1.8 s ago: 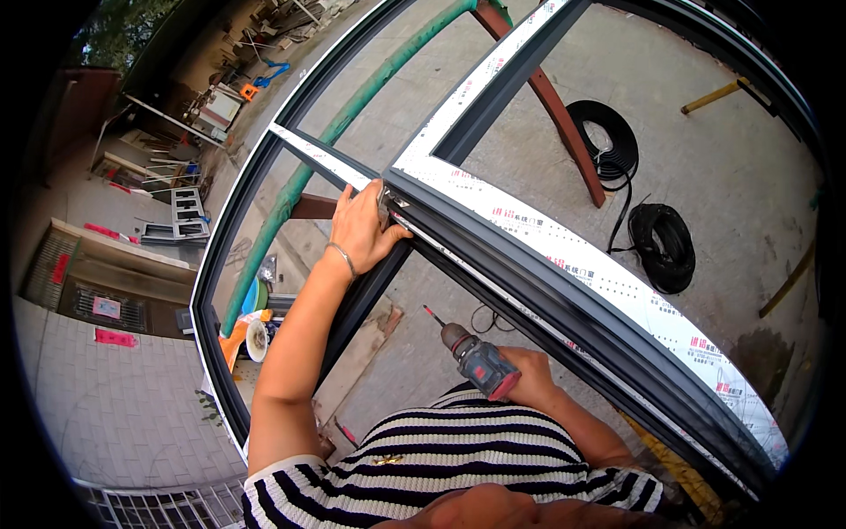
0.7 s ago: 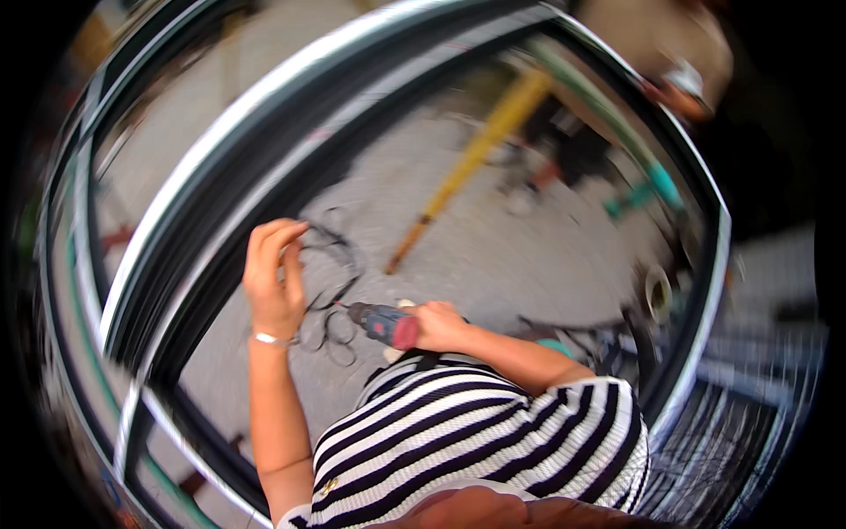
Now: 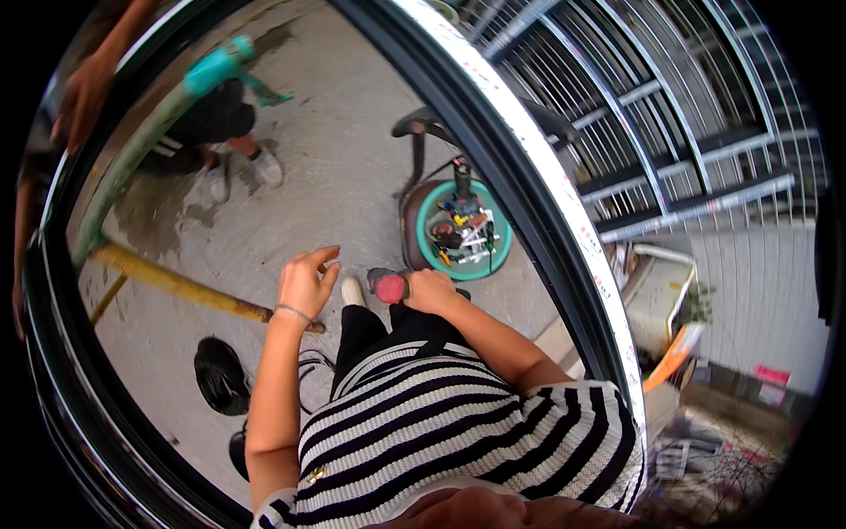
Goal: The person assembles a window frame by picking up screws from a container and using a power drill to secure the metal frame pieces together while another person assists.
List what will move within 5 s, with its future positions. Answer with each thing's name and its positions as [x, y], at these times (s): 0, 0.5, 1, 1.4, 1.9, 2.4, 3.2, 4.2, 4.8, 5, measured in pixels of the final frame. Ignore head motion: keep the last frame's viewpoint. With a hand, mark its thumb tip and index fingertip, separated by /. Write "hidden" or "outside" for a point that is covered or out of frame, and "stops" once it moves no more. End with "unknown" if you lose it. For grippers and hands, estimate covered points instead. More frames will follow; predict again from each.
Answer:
grey and red cordless drill: [389, 286] [461, 370] [454, 394] [446, 391] [434, 410] [441, 462] outside outside [369, 504] [364, 505]
left hand: [335, 268]/[334, 256] [423, 267]/[427, 264] [447, 259]/[453, 242] [445, 237]/[448, 231] [452, 229]/[454, 228] [447, 286]/[446, 281] outside outside outside outside
right hand: [411, 297]/[411, 288] [456, 387]/[466, 387] [442, 408]/[448, 412] [431, 402]/[436, 407] [412, 412]/[407, 420] [430, 451]/[430, 455] outside [410, 528]/[409, 528] [389, 491]/[391, 500] [386, 493]/[387, 501]

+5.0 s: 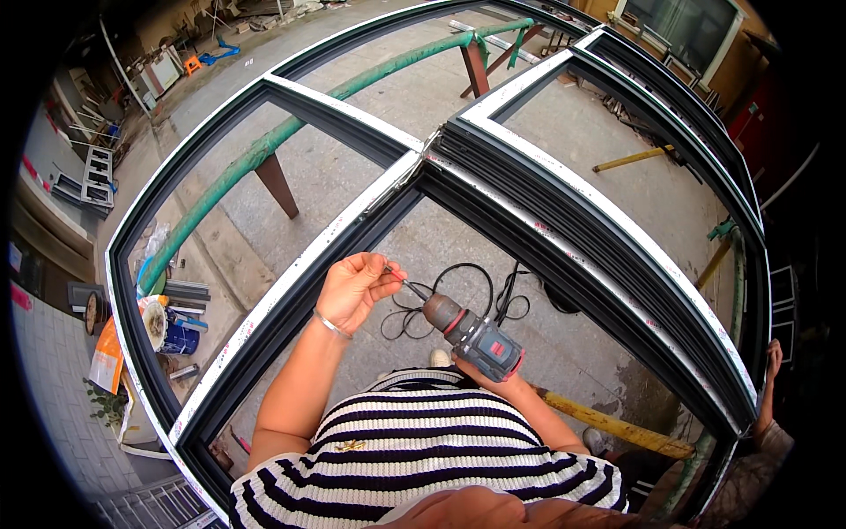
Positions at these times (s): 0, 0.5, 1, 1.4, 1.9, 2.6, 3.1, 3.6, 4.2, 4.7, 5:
grey and red cordless drill: [477, 340] [459, 333] [400, 305] [375, 289] [375, 266] [384, 292] [410, 312] [385, 284] [383, 273] [386, 266] [390, 266]
black and white hinged window sash: [609, 238] [609, 238] [609, 238] [609, 238] [609, 238] [589, 208] [605, 211] [601, 217] [594, 214] stops
small silver screw: [389, 272] [392, 223] [423, 183] [436, 193] [437, 189] [455, 208] [493, 224] [456, 197] [444, 189] stops
left hand: [376, 255]/[385, 264] [395, 229]/[411, 235] [411, 330]/[412, 309] [399, 308]/[397, 303] [397, 286]/[395, 283] [401, 310]/[399, 302] [414, 321]/[408, 301] [405, 299]/[405, 298] [402, 291]/[399, 286] [406, 284]/[402, 279] [409, 281]/[404, 281]
right hand: [453, 364]/[451, 354] [425, 348]/[434, 330] [381, 336]/[389, 286] [421, 312]/[427, 264] [519, 248]/[519, 226] [547, 232]/[549, 208] [568, 218]/[602, 198] [559, 213]/[595, 195] stops

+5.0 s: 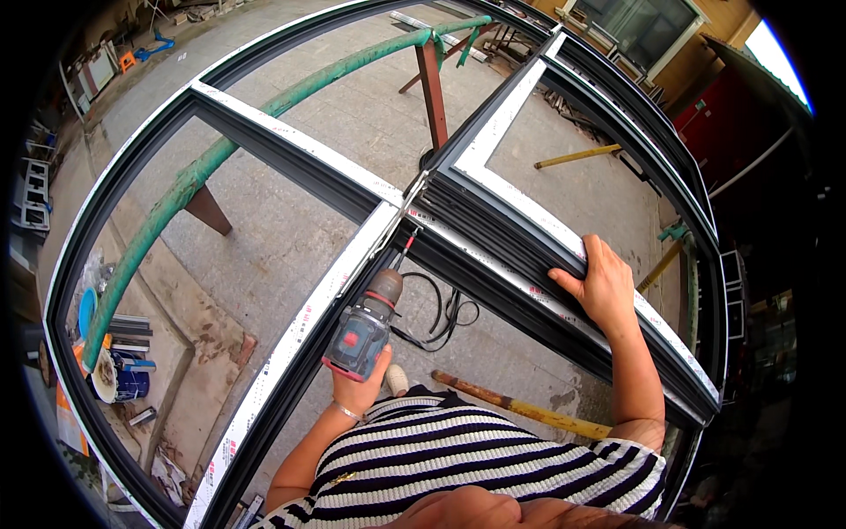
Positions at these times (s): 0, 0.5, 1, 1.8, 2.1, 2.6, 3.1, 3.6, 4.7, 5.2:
grey and red cordless drill: [362, 332] [371, 329] [394, 327] [406, 325] [401, 326] [390, 325] [360, 332] stops
black and white hinged window sash: [584, 266] [591, 259] [585, 249] [588, 241] [586, 243] [592, 254] [588, 260] stops
small silver screw: [416, 231] [420, 231] [431, 230] [436, 227] [431, 227] [429, 227] [419, 232] stops
left hand: [387, 348]/[380, 346] [394, 343]/[386, 339] [401, 343]/[394, 335] [410, 347]/[398, 335] [407, 347]/[395, 334] [399, 344]/[393, 336] [391, 345]/[384, 344] [386, 349]/[380, 345] [392, 345]/[387, 345] [402, 344]/[397, 333]

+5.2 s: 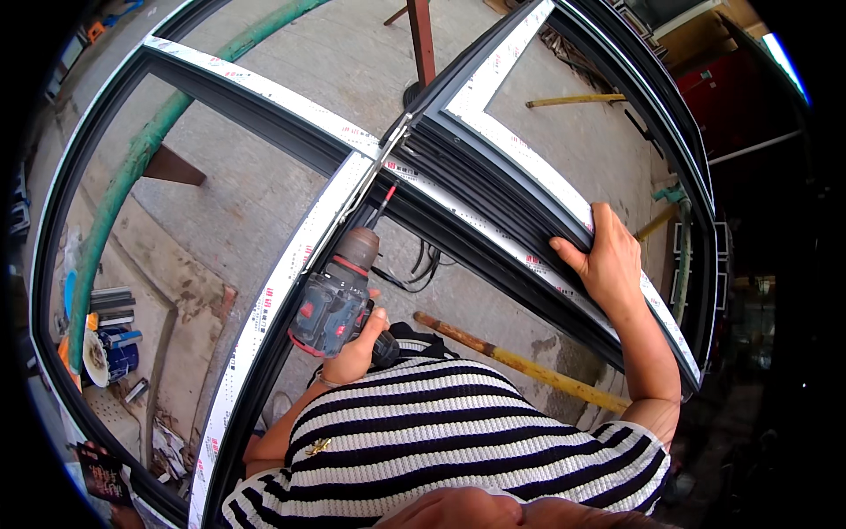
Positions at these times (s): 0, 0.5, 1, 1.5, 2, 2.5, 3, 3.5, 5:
grey and red cordless drill: [334, 302] [340, 291] [337, 292] [334, 287] [372, 326] [419, 363] [393, 330] [393, 324] [404, 324]
black and white hinged window sash: [588, 226] [587, 225] [585, 222] [596, 230] [601, 239] stops
left hand: [381, 310]/[376, 296] [386, 304]/[379, 288] [385, 305]/[380, 298] [384, 306]/[376, 280] [411, 376]/[408, 346] [402, 388]/[398, 374] [269, 315]/[241, 299] [270, 316]/[241, 319] [271, 316]/[243, 317]
right hand: [553, 242]/[595, 220] [554, 235]/[594, 217] [552, 234]/[594, 217] [551, 229]/[591, 214] [415, 389]/[423, 334] [400, 383]/[400, 360] [393, 357]/[393, 346] [386, 358]/[387, 344] [387, 359]/[386, 346]

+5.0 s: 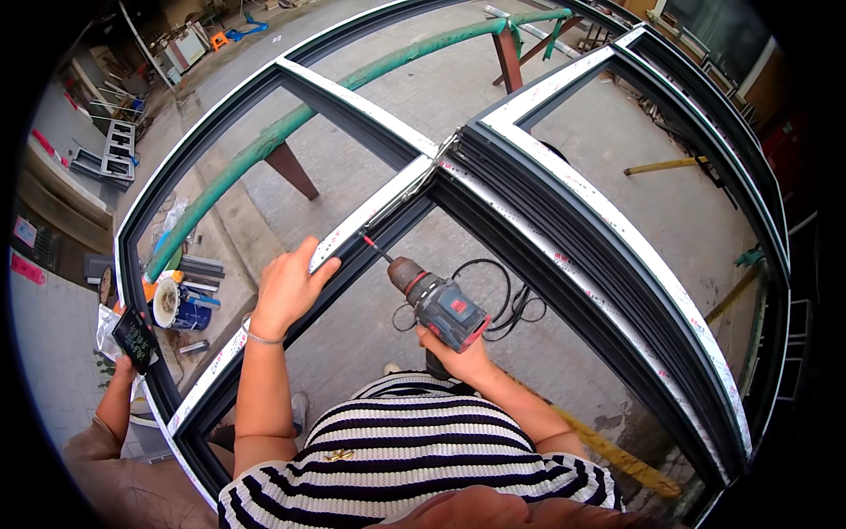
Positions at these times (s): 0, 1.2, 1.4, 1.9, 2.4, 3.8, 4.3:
grey and red cordless drill: [443, 307] [446, 314] [453, 312] [440, 315] [425, 320] [442, 318] [432, 317]
left hand: [335, 262]/[314, 258] [336, 266]/[315, 262] [369, 293]/[357, 284] [382, 246]/[390, 226] [327, 237]/[329, 211] [357, 245]/[363, 234] [357, 244]/[360, 235]

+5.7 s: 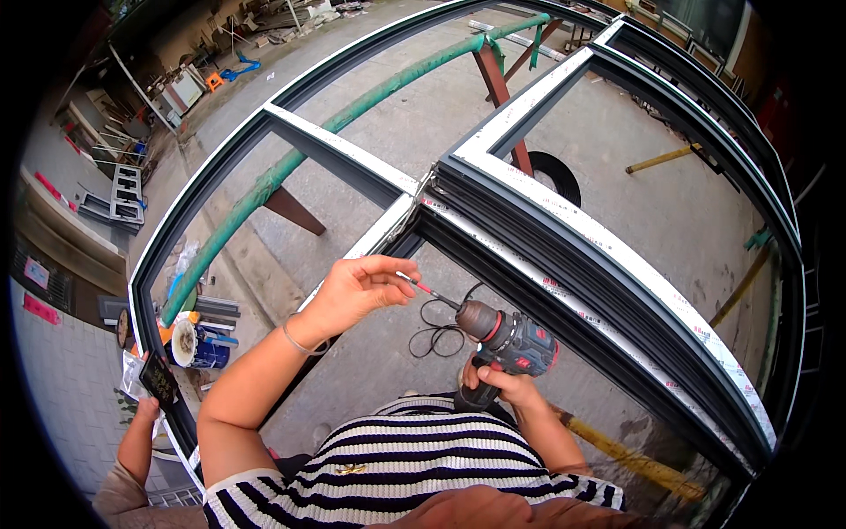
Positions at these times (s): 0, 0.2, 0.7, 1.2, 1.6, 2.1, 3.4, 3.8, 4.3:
grey and red cordless drill: [510, 341] [509, 335] [503, 312] [500, 325] [503, 337] [484, 330] [496, 347] [510, 360] [522, 364]
black and white hinged window sash: [616, 257] [616, 257] [616, 257] [616, 257] [616, 257] [614, 307] [613, 306] [616, 304] [607, 287]
small silver screw: [403, 276] [409, 262] [415, 237] [415, 252] [418, 273] [408, 271] [424, 261] [438, 264] [446, 268]
left hand: [400, 286]/[409, 272] [364, 248]/[376, 242] [356, 264]/[352, 235] [421, 96]/[414, 86] [478, 85]/[461, 67] [543, 90]/[516, 89] [546, 92]/[537, 101] [546, 71]/[536, 79] [542, 15]/[537, 23]
right hand: [478, 373]/[472, 375] [479, 363]/[473, 369] [471, 339]/[472, 339] [473, 355]/[475, 354] [477, 367]/[479, 361] [472, 356]/[475, 340] [476, 370]/[486, 355] [486, 381]/[497, 365] [496, 385]/[506, 366]

